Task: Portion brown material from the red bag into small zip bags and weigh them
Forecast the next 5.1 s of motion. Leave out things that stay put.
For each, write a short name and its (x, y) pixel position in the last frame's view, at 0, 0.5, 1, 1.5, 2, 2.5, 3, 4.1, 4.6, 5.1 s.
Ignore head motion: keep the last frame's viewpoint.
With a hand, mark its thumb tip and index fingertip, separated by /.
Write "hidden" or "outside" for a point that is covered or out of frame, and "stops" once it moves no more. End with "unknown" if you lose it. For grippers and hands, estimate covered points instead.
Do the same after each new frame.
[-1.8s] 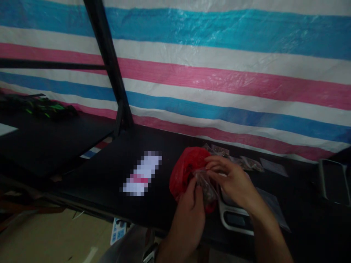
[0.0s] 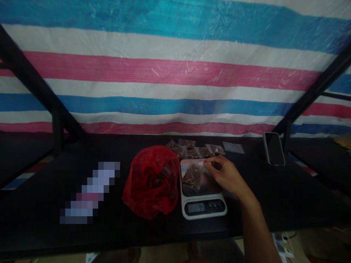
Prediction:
small zip bag of brown material: (194, 176) (160, 197) (121, 196) (130, 190) (138, 189) (137, 187) (125, 188) (134, 184) (140, 186) (129, 185)
small clear plastic cup: hidden (165, 170) (163, 174) (159, 182) (144, 184) (153, 168) (156, 182) (166, 172) (149, 180) (155, 179)
right hand: (206, 162)/(202, 163) (160, 203)/(160, 206) (169, 175)/(160, 168) (165, 186)/(152, 178) (153, 185)/(128, 187) (158, 171)/(139, 165) (160, 187)/(147, 178) (165, 179)/(155, 169) (155, 178)/(131, 184) (136, 185)/(132, 182)

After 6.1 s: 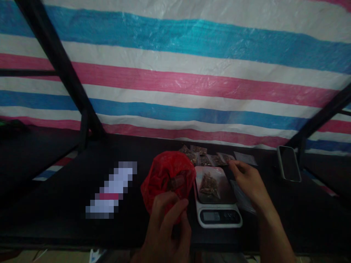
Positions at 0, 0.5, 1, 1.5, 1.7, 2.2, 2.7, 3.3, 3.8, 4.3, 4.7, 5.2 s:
small zip bag of brown material: (209, 186) (209, 186) (212, 184) (201, 193) (188, 185) (177, 183) (176, 184) (183, 186) (218, 152) (220, 160) stops
small clear zip bag: (242, 199) (242, 199) (242, 199) (242, 199) (242, 199) (242, 199) (242, 199) (242, 199) (242, 199) (243, 196) (242, 188) (193, 237)
left hand: (178, 209)/(187, 202) (181, 214)/(194, 211) (183, 205)/(193, 201) (193, 180)/(197, 180) (184, 177)/(188, 179) (176, 175)/(179, 176) (176, 175)/(176, 175) (175, 178)/(180, 178) (170, 190)/(179, 174) (154, 199)/(166, 193) (196, 232)/(194, 212) (188, 227)/(191, 209)
right hand: (228, 161)/(224, 164) (227, 163)/(221, 165) (217, 166)/(216, 163) (204, 174)/(206, 164) (194, 172)/(196, 159) (184, 173)/(187, 159) (177, 177)/(180, 161) (180, 180)/(183, 162) (221, 144)/(226, 144) (249, 211)/(241, 201) (243, 202)/(248, 211) (199, 216)/(203, 230)

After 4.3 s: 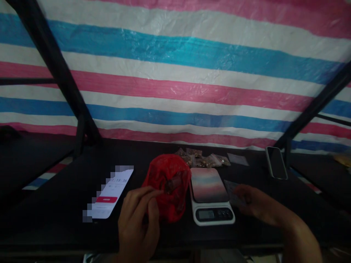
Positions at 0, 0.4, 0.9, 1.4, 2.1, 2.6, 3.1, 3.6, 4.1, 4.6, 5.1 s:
red plastic bag: (167, 186) (167, 186) (167, 186) (163, 190) (172, 197) (169, 193) (159, 192) (154, 193) (159, 187) (152, 194) (152, 186)
small clear zip bag: (235, 194) (234, 188) (185, 241) (128, 185) (145, 181) (147, 188) (130, 189) (121, 193) (135, 189) (126, 221) (128, 199)
small clear plastic cup: (175, 183) (175, 183) (175, 183) (171, 184) (177, 191) (173, 187) (158, 189) (155, 190) (162, 184) (158, 193) (162, 185)
left hand: (151, 199)/(162, 193) (190, 227)/(189, 209) (183, 222)/(186, 206) (145, 181)/(137, 177) (154, 180)/(150, 175) (157, 190)/(145, 184) (138, 200)/(132, 184) (135, 199)/(124, 183) (151, 195)/(134, 181) (146, 209)/(136, 206) (145, 195)/(147, 189)
right hand: (241, 208)/(233, 200) (233, 198)/(237, 206) (194, 213)/(197, 225) (178, 187)/(168, 180) (180, 197)/(175, 187) (181, 192)/(173, 183) (162, 195)/(151, 187) (156, 194)/(148, 185) (174, 183)/(162, 177) (165, 196)/(161, 188) (174, 189)/(162, 182)

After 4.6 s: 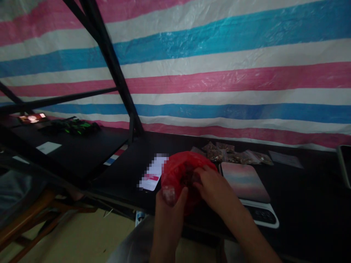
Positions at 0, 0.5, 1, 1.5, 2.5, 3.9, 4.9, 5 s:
red plastic bag: (185, 179) (186, 172) (195, 168) (190, 165) (189, 164) (191, 167) (196, 168) (195, 168)
small clear zip bag: (168, 194) (169, 176) (175, 168) (167, 166) (188, 169) (182, 176) (179, 178) (177, 178)
small clear plastic cup: (190, 179) (194, 173) (197, 175) (196, 175) (201, 164) (198, 174) (196, 181) (201, 178)
left hand: (181, 189)/(173, 186) (181, 178)/(182, 174) (187, 175)/(185, 171) (180, 173)/(178, 170) (191, 172)/(192, 161) (189, 178)/(180, 173) (183, 179)/(179, 175) (180, 179)/(178, 175)
right hand: (197, 183)/(193, 176) (205, 178)/(193, 171) (205, 177)/(197, 168) (196, 181)/(187, 171) (203, 170)/(197, 158) (204, 179)/(193, 174) (206, 186)/(190, 175) (214, 187)/(199, 176)

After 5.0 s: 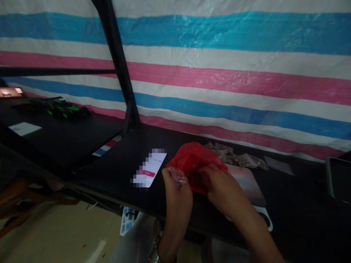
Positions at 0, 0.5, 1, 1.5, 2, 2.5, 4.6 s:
red plastic bag: (195, 167) (198, 167) (203, 165) (197, 165) (196, 165) (189, 165) (197, 164)
small clear zip bag: (177, 176) (181, 175) (181, 172) (173, 169) (174, 173) hidden (175, 173)
small clear plastic cup: (201, 178) (205, 178) (205, 179) (207, 175) (208, 174) (200, 179) (209, 176)
left hand: (180, 176)/(178, 173) (187, 179)/(183, 173) (193, 174)/(186, 168) (186, 174)/(177, 168) (184, 178)/(177, 172) unknown
right hand: (213, 187)/(198, 175) (217, 184)/(203, 173) (212, 184)/(201, 174) (209, 181)/(202, 172) (217, 181)/(206, 168) (205, 184)/(194, 174) (209, 181)/(198, 172)

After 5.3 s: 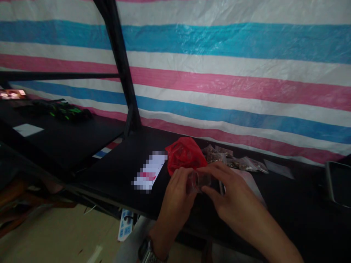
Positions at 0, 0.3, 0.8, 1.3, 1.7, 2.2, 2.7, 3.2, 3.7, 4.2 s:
red plastic bag: (185, 156) (185, 156) (185, 156) (185, 170) (195, 191) (196, 209) (190, 194) (190, 187) (189, 183) (190, 182)
small clear zip bag: (191, 184) (195, 186) (179, 186) (198, 193) (215, 207) (192, 176) (168, 168) (163, 167) (164, 169) (175, 182)
small clear plastic cup: (203, 180) (200, 183) (202, 167) (208, 162) (218, 158) (216, 148) (200, 183) hidden hidden hidden
left hand: (193, 185)/(197, 174) (202, 184)/(200, 175) (187, 177)/(182, 180) (203, 186)/(202, 187) (227, 201)/(224, 205) (186, 176)/(191, 173) (174, 172)/(172, 170) (171, 168)/(167, 168) (176, 167)/(172, 167) (179, 166)/(178, 164)
right hand: (206, 185)/(193, 173) (210, 185)/(184, 177) (205, 167)/(197, 161) (213, 164)/(205, 156) (221, 159)/(214, 151) (218, 149)/(211, 142) (205, 186)/(195, 180) (204, 186)/(192, 175) (200, 185)/(192, 171) (202, 188)/(195, 176)

